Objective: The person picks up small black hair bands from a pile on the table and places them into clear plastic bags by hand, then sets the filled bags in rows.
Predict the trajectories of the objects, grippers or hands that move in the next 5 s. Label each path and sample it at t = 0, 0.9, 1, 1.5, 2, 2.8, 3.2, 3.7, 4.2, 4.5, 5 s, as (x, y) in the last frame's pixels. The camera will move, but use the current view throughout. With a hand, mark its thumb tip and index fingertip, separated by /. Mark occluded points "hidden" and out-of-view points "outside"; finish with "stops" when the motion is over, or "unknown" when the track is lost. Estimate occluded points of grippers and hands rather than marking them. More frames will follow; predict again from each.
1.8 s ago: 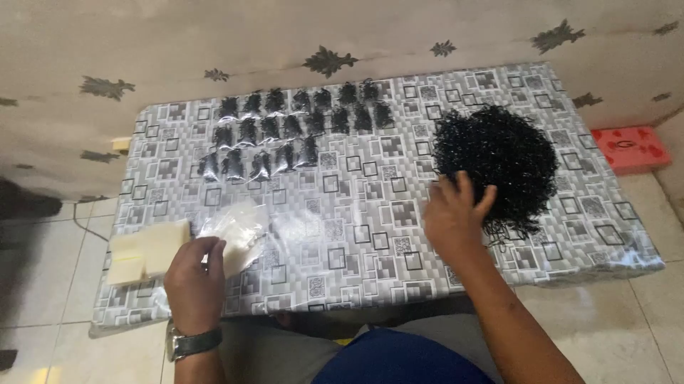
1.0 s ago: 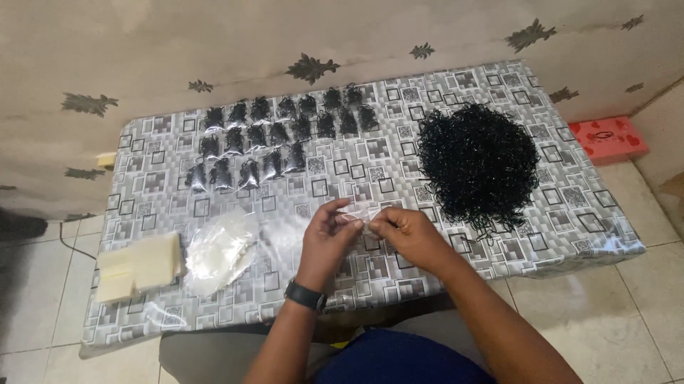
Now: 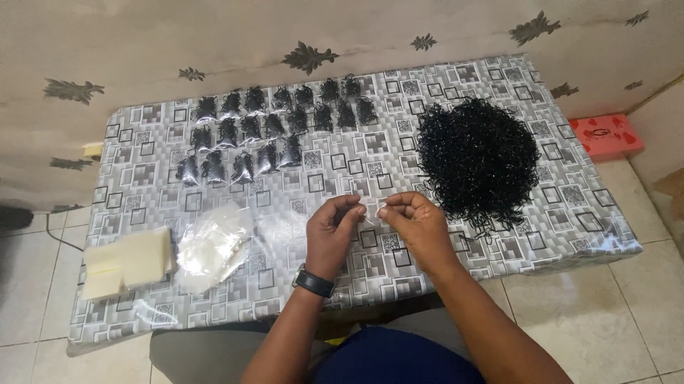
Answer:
small clear plastic bag: (371, 211) (382, 215) (379, 207) (352, 193) (348, 180) (337, 179) (321, 173) (357, 184) stops
pinch of black hair bands: hidden hidden hidden hidden hidden hidden hidden hidden (391, 152) (376, 156) (375, 162)
left hand: (363, 209)/(358, 198) (387, 224)/(388, 198) (380, 217)/(376, 186) (366, 195)/(351, 160) (362, 185)/(344, 147) (354, 179)/(326, 146) (333, 172)/(303, 148) (378, 188)/(356, 154) (375, 188)/(356, 150) (374, 186)/(351, 149) (375, 188)/(356, 150)
right hand: (380, 212)/(387, 202) (394, 215)/(378, 208) (401, 208)/(391, 196) (452, 179)/(453, 175) (373, 158)/(372, 154) (379, 151)/(368, 146) (342, 167)/(336, 165) (449, 178)/(453, 166) (395, 149)/(395, 142) (381, 158)/(382, 151) (382, 166)/(377, 161)

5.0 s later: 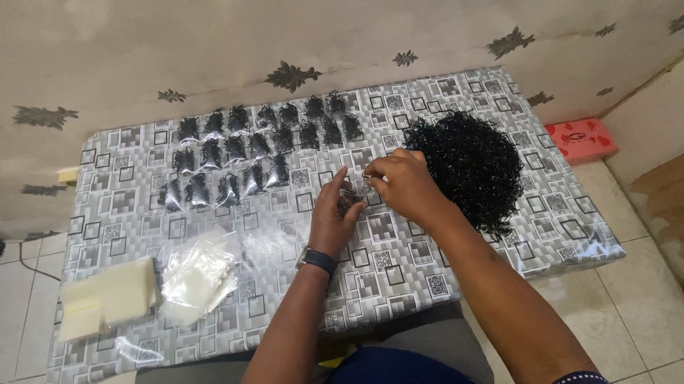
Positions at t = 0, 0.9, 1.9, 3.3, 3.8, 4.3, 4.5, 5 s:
right hand: (372, 182)/(367, 178) (439, 179)/(438, 170) (376, 181)/(372, 179) (383, 181)/(366, 175) (436, 192)/(432, 184) (381, 178)/(375, 172) (377, 180)/(370, 177) (376, 170)/(364, 164)

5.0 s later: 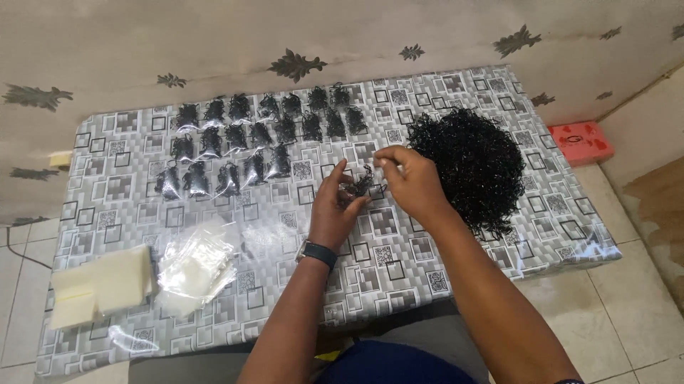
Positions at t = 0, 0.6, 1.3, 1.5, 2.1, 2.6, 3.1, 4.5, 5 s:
small clear plastic bag: (353, 191) (354, 192) (349, 189) (350, 189) (349, 193) (351, 199) (354, 199) (319, 186) (336, 189)
pinch of black hair bands: hidden hidden hidden hidden (410, 180) (397, 172) (366, 189) hidden hidden
left hand: (368, 200)/(343, 160) (371, 201)/(345, 161) (356, 191)/(357, 191) (364, 200)/(355, 179) (361, 198)/(355, 187) (366, 210)/(360, 190) (367, 212)/(363, 191) (335, 188)/(318, 167) (329, 183)/(332, 172)
right hand: (381, 165)/(369, 158) (367, 186)/(382, 155) (407, 195)/(399, 194) (390, 200)/(388, 180) (410, 189)/(411, 180) (405, 179)/(401, 172) (373, 184)/(365, 185) (345, 205)/(338, 182) (407, 199)/(405, 187)

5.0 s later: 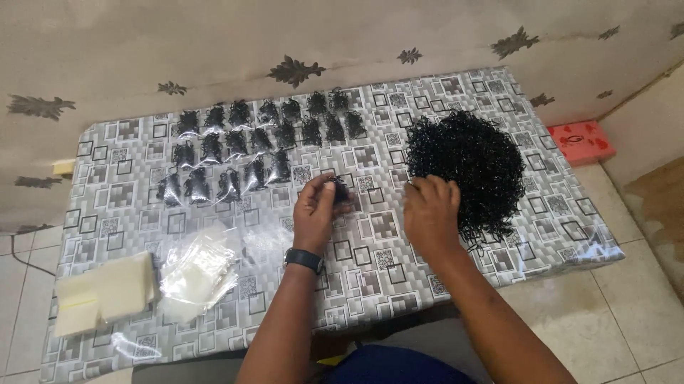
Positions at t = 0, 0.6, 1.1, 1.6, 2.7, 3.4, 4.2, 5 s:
small clear plastic bag: (337, 192) (329, 184) (307, 165) (300, 166) stops
left hand: (330, 186)/(332, 175) (333, 183)/(327, 179) (304, 163)/(274, 146) (340, 194)/(324, 170) (299, 204)/(265, 181) (325, 206)/(303, 174) (321, 208)/(305, 180) (289, 228)/(278, 203)
right hand: (408, 201)/(406, 189) (376, 238)/(376, 223) (377, 236)/(377, 221) (376, 236)/(376, 221) (377, 236)/(376, 223) (377, 236)/(377, 221) (377, 236)/(377, 221) (383, 235)/(388, 212)

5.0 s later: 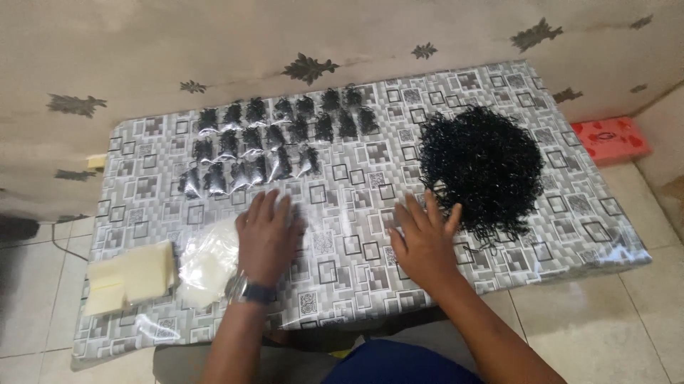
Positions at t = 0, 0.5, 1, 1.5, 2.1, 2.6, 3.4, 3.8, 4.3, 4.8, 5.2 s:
small clear plastic bag: hidden hidden hidden hidden (369, 230) (380, 238) (384, 243) (381, 233) (368, 212) (368, 211) (363, 197)
left hand: (299, 222)/(289, 198) (236, 265)/(222, 248) (243, 259)/(221, 228) (238, 218)/(246, 205) (374, 238)/(370, 211) (380, 250)/(377, 210) (365, 233)/(370, 205) (398, 259)/(378, 198) (382, 216)/(371, 185) (381, 214)/(367, 184) (375, 201)/(366, 170)
right hand: (392, 231)/(397, 209) (420, 238)/(419, 223) (421, 236)/(421, 219) (420, 233)/(421, 220) (373, 242)/(376, 219) (391, 241)/(391, 240) (388, 254)/(370, 251) (405, 236)/(388, 222) (459, 214)/(471, 196) (412, 187)/(412, 181) (380, 178)/(380, 178)

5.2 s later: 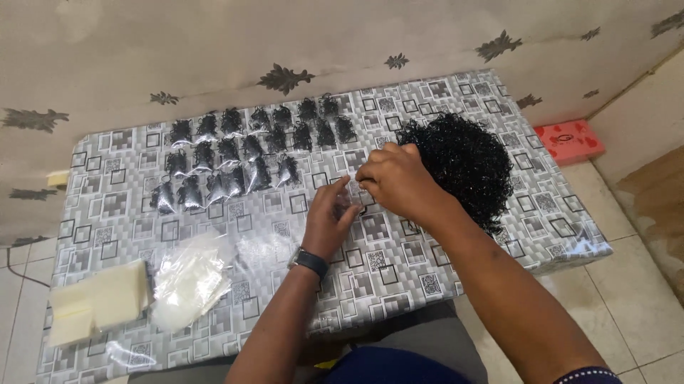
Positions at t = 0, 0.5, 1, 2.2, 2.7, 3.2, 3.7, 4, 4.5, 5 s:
pinch of black hair bands: hidden hidden hidden (404, 180) (361, 185) (357, 189) hidden hidden hidden hidden
pinch of black hair bands: hidden hidden hidden hidden hidden hidden hidden hidden (446, 184) (381, 181)
left hand: (358, 207)/(347, 176) (357, 205)/(343, 176) (356, 205)/(342, 176) (359, 208)/(346, 179) (360, 209)/(347, 179) (360, 210)/(347, 180) (351, 202)/(332, 174) (352, 203)/(334, 175) (358, 207)/(343, 178) (361, 212)/(349, 181)
right hand: (362, 183)/(362, 183) (356, 181)/(352, 179) (365, 174)/(351, 170) (406, 182)/(406, 175) (370, 184)/(365, 177) (365, 180)/(361, 178) (361, 212)/(355, 204) (405, 204)/(405, 192) (446, 187)/(447, 182) (387, 181)/(383, 175)

